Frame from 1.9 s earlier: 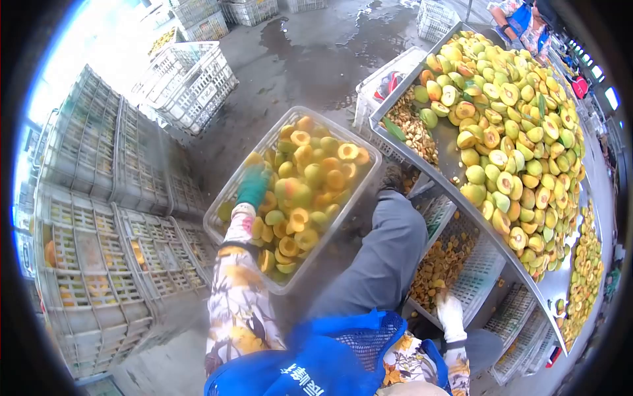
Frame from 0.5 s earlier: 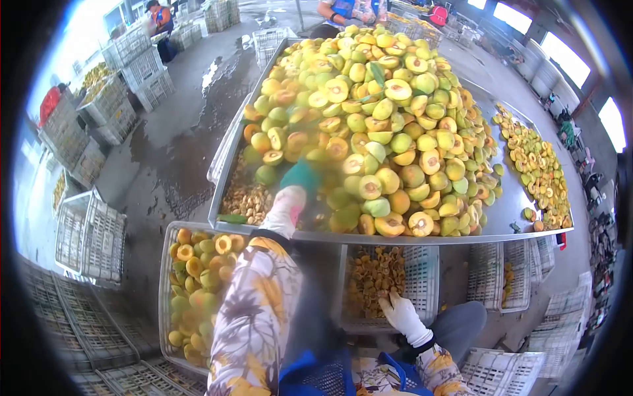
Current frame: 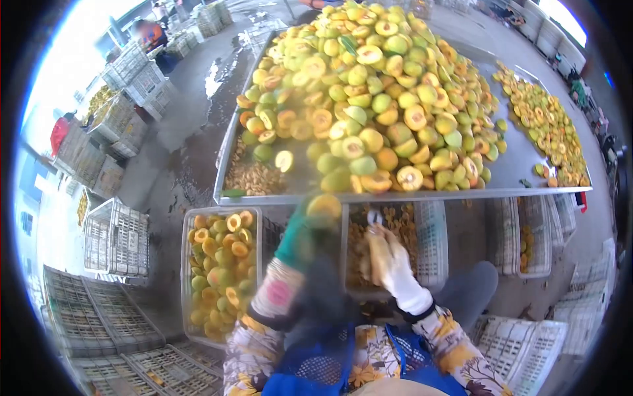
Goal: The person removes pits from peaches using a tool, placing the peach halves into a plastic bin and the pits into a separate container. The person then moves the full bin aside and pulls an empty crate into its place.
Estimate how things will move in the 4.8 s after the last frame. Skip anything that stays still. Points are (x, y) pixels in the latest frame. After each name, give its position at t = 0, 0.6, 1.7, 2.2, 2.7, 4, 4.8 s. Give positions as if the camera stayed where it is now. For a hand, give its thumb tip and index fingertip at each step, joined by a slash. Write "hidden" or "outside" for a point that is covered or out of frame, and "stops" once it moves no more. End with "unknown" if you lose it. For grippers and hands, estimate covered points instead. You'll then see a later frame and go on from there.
wooden-handled pitting tool: (376, 226) (382, 272) (370, 283) (362, 293) (352, 303) (345, 293) (338, 284)
yellow peach half: (323, 209) (368, 262) (369, 260) (366, 270) (356, 282) (348, 269) (335, 265)
left hand: (318, 210)/(322, 199) (351, 245)/(369, 240) (369, 249)/(371, 248) (369, 265)/(369, 265) (360, 276)/(363, 276) (346, 254)/(353, 264) (317, 243)/(332, 247)
right hand: (376, 238)/(371, 236) (384, 280)/(389, 283) (369, 273)/(373, 292) (365, 279)/(362, 300) (357, 289)/(353, 310) (346, 281)/(345, 301) (346, 278)/(336, 295)

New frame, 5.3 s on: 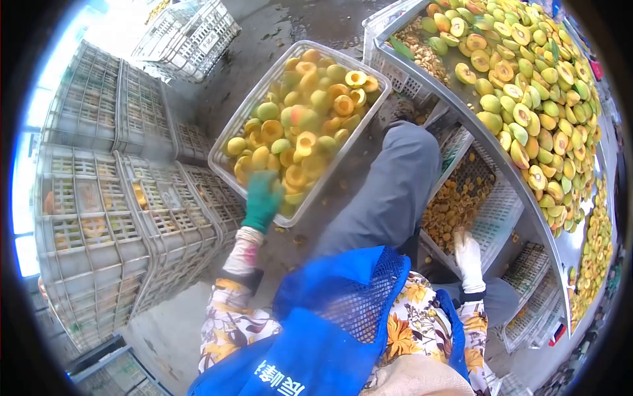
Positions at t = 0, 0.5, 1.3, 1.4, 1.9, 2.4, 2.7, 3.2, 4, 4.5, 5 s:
wooden-handled pitting tool: (461, 236) (459, 233) (450, 236) (448, 236) (458, 227) (468, 230) (463, 224) (466, 221) (479, 233) (499, 214) (385, 110)
left hand: (283, 188)/(280, 174) (292, 185)/(293, 181) (225, 159)/(215, 152) (241, 151)/(230, 141) (312, 126)/(309, 108) (238, 103)/(242, 98) (263, 163)/(259, 151) (284, 142)/(269, 129) (380, 93)/(380, 88) (368, 72)/(363, 62) (285, 87)/(285, 77)
right hand: (459, 236)/(460, 235) (456, 233)/(457, 231) (443, 239)/(445, 238) (441, 237)/(442, 238) (453, 226)/(454, 229) (463, 229)/(463, 235) (457, 224)/(461, 221) (461, 223)/(462, 225) (475, 230)/(470, 237) (493, 210)/(488, 214) (381, 120)/(385, 117)

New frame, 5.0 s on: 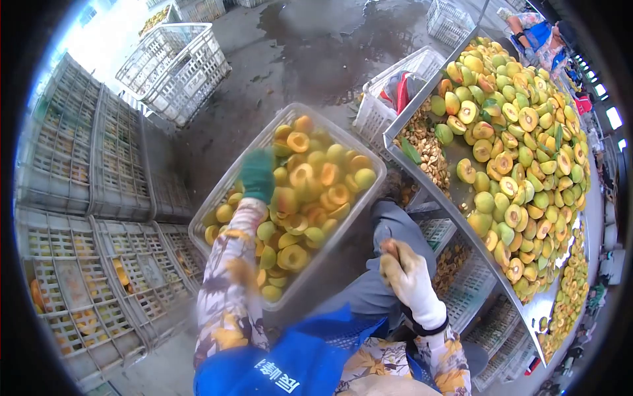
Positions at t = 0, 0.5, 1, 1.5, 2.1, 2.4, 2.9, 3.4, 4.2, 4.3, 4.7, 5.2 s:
wooden-handled pitting tool: (388, 244) (311, 179) (322, 168) (376, 214) (466, 296) (499, 368) (487, 379) (487, 374) (489, 361) (489, 362) (489, 366) (494, 351)
left hand: (274, 167)/(276, 155) (298, 189)/(290, 167) (296, 159)/(287, 141) (317, 141)/(313, 125) (329, 203)/(330, 184) (342, 240)/(339, 216) (283, 218)/(287, 208) (356, 199)/(353, 192) (321, 207)/(325, 192) (323, 207)/(325, 197) (339, 199)/(343, 189) (349, 167)/(339, 149)
right hand: (383, 259)/(385, 249) (301, 187)/(308, 175) (307, 174)/(314, 165) (311, 185)/(320, 175) (451, 304)/(455, 287) (506, 360)/(511, 345) (497, 371)/(500, 358) (483, 374)/(485, 365) (491, 359)/(490, 349) (490, 360)/(489, 350) (488, 364)/(487, 355) (491, 351)/(487, 346)

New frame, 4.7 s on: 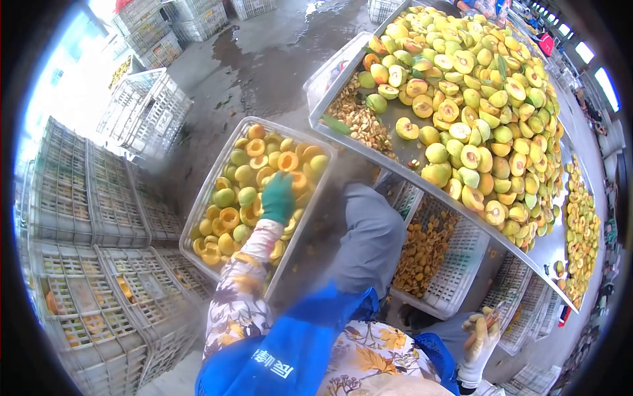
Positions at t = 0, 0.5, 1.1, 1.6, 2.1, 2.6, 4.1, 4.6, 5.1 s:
wooden-handled pitting tool: (490, 321) (488, 303) (491, 289) (480, 265) (491, 285) (449, 308) (431, 291) (430, 280) (443, 292)
yellow peach half: (407, 129) (407, 129) (407, 129) (432, 191) (455, 283) (453, 293) (343, 258) hidden hidden
yellow-green peach half: (436, 174) (436, 174) (436, 174) (436, 174) (436, 174) (436, 174) (436, 174) (436, 174) (442, 160)
left hand: (292, 187)/(294, 177) (298, 158)/(285, 144) (346, 131)/(343, 115) (466, 180)/(461, 162) (458, 265)/(464, 272) (459, 275)/(464, 276) (329, 240)/(342, 234) (265, 221)/(254, 210) (455, 181)/(444, 156)
right hand: (486, 318)/(484, 309) (484, 302)/(479, 298) (481, 295)/(485, 287) (474, 274)/(472, 262) (483, 295)/(488, 284) (447, 316)/(443, 318) (425, 295)/(433, 296) (419, 295)/(423, 294) (441, 291)/(440, 294)

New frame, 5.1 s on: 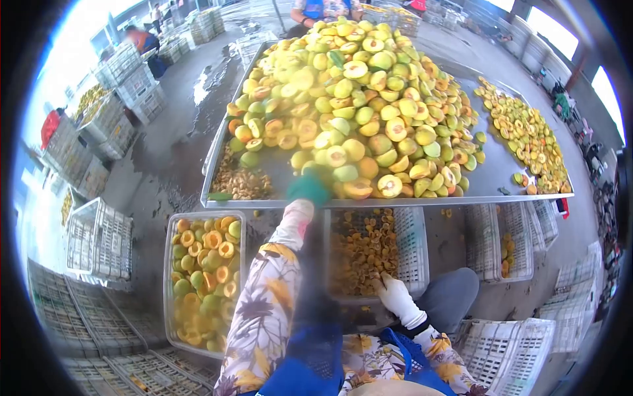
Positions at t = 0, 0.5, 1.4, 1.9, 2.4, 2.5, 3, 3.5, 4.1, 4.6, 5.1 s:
wooden-handled pitting tool: (381, 279) (348, 279) (317, 306) (357, 282) (365, 285) (371, 282) (387, 275) (328, 261) (327, 268) (331, 278) (369, 271)
yellow-green peach half: (316, 173) (305, 254) (315, 275) (231, 298) hidden hidden hidden hidden hidden hidden hidden
yellow-green peach half: (311, 170) (311, 170) (311, 170) (311, 170) (311, 170) (311, 170) (312, 172) (317, 248) (320, 254) (327, 257) (222, 295)
left hand: (327, 185)/(310, 171) (280, 240)/(307, 236) (305, 271)/(315, 265) (217, 291)/(221, 286) (237, 321)/(233, 317) (235, 312)/(233, 311) (313, 172)/(308, 163) (295, 237)/(313, 231) (311, 244)/(319, 241) (320, 243)/(328, 244) (215, 294)/(213, 285)
right hand: (375, 280)/(380, 283) (350, 292)/(351, 283) (314, 295)/(314, 316) (354, 287)/(354, 280) (361, 288)/(365, 287) (364, 284)/(370, 283) (382, 276)/(384, 275) (327, 273)/(337, 271) (325, 275)/(331, 277) (328, 267)/(331, 289) (363, 279)/(367, 273)

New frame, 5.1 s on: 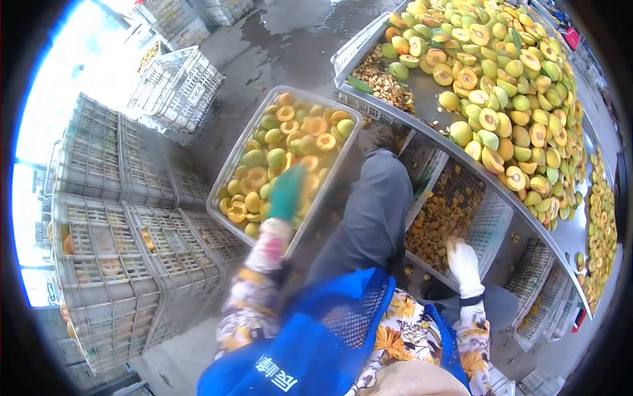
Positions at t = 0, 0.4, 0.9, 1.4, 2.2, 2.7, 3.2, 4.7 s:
wooden-handled pitting tool: (454, 243) (450, 251) (464, 243) (489, 218) (471, 225) (470, 240) (451, 259) (482, 224)
yellow peach half: (448, 101) (448, 101) (453, 103) (453, 190) (453, 209) (454, 224) (395, 178) hidden
yellow-green peach half: (460, 133) (460, 133) (460, 133) (460, 133) (460, 133) (460, 133) (460, 133) (451, 157)
left hand: (303, 180)/(306, 170) (274, 217)/(270, 208) (467, 108)/(464, 95) (470, 156)/(480, 174) (462, 193)/(469, 204) (473, 210)/(473, 219) (398, 159)/(404, 151) (455, 122)/(472, 144)
right hand: (446, 246)/(451, 243) (446, 251)/(448, 249) (463, 241)/(464, 246) (485, 227)/(484, 225) (467, 233)/(470, 240) (468, 239)/(457, 257) (449, 263)/(450, 263) (480, 233)/(469, 241)

